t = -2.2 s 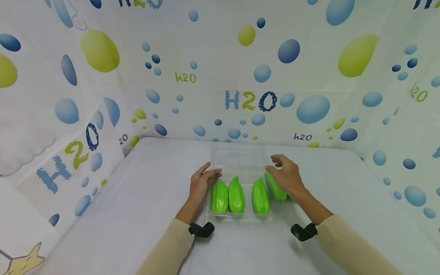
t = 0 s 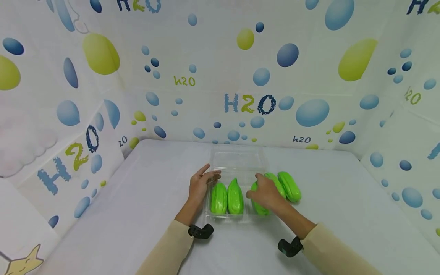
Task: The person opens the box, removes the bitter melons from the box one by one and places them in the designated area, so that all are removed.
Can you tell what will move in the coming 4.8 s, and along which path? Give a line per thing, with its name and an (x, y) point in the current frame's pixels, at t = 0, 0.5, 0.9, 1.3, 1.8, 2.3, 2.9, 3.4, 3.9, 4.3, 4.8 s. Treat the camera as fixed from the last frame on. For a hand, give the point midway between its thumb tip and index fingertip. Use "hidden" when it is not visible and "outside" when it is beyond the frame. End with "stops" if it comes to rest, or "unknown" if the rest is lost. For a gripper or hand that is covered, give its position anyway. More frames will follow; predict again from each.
green bitter melon: (259, 199) (256, 197) (255, 197) (255, 197) (255, 196) (255, 192) (255, 185) (262, 179) (277, 171) (285, 168) (292, 168)
right hand: (247, 183) (248, 191) (247, 194) (247, 193) (247, 194) (246, 185) (246, 176) (252, 170) (268, 162) (276, 159) (284, 159)

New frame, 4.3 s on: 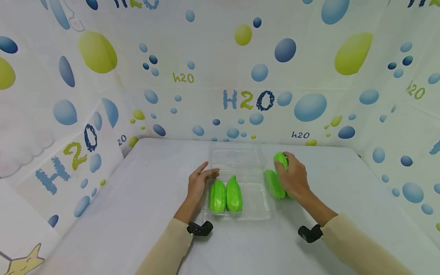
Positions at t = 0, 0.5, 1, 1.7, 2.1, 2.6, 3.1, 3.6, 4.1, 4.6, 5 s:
green bitter melon: (284, 165) (291, 165) (297, 166) (302, 171) (302, 173) (302, 176) (301, 176) (301, 176) (302, 176) (303, 179) (303, 179)
right hand: (275, 156) (283, 156) (288, 158) (292, 163) (293, 165) (294, 167) (292, 167) (294, 167) (295, 166) (294, 165) (289, 161)

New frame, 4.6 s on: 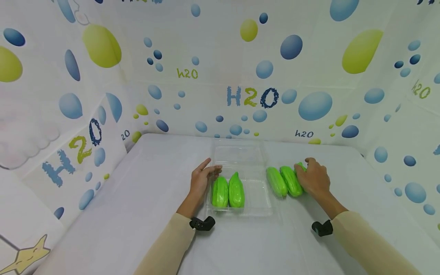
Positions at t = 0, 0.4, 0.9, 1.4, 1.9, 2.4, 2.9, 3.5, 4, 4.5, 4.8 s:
right hand: (297, 163) (292, 159) (281, 157) (265, 157) (255, 161) (248, 165) (238, 175) (233, 182) (230, 183) stops

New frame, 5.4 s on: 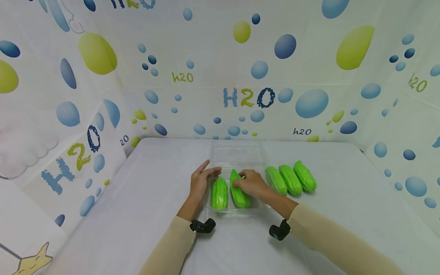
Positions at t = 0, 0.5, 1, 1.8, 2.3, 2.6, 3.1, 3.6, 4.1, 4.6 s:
green bitter melon: (239, 190) (242, 189) (244, 184) (251, 170) (257, 164) (262, 160) (274, 154) (289, 150) (299, 151) (310, 155)
right hand: (229, 181) (229, 181) (231, 176) (238, 161) (243, 157) (249, 152) (263, 147) (279, 144) (290, 146) (301, 150)

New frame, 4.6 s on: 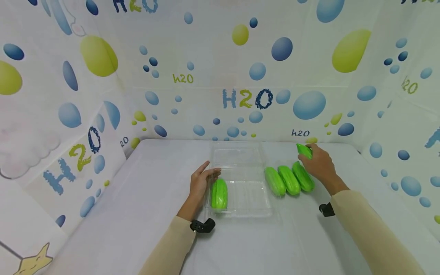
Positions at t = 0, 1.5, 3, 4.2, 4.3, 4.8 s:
green bitter melon: (307, 155) (312, 172) stops
right hand: (299, 151) (304, 163) (306, 156) (279, 154) (276, 156) (264, 159)

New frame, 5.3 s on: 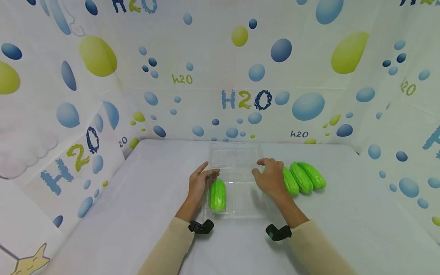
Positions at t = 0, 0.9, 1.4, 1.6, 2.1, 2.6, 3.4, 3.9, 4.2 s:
green bitter melon: (218, 195) (218, 195) (218, 195) (218, 195) (218, 195) (218, 195) (223, 193) (231, 189) (235, 185)
right hand: (250, 166) (225, 175) (216, 180) (214, 182) (210, 189) (210, 191) (214, 184) (220, 177) (224, 173)

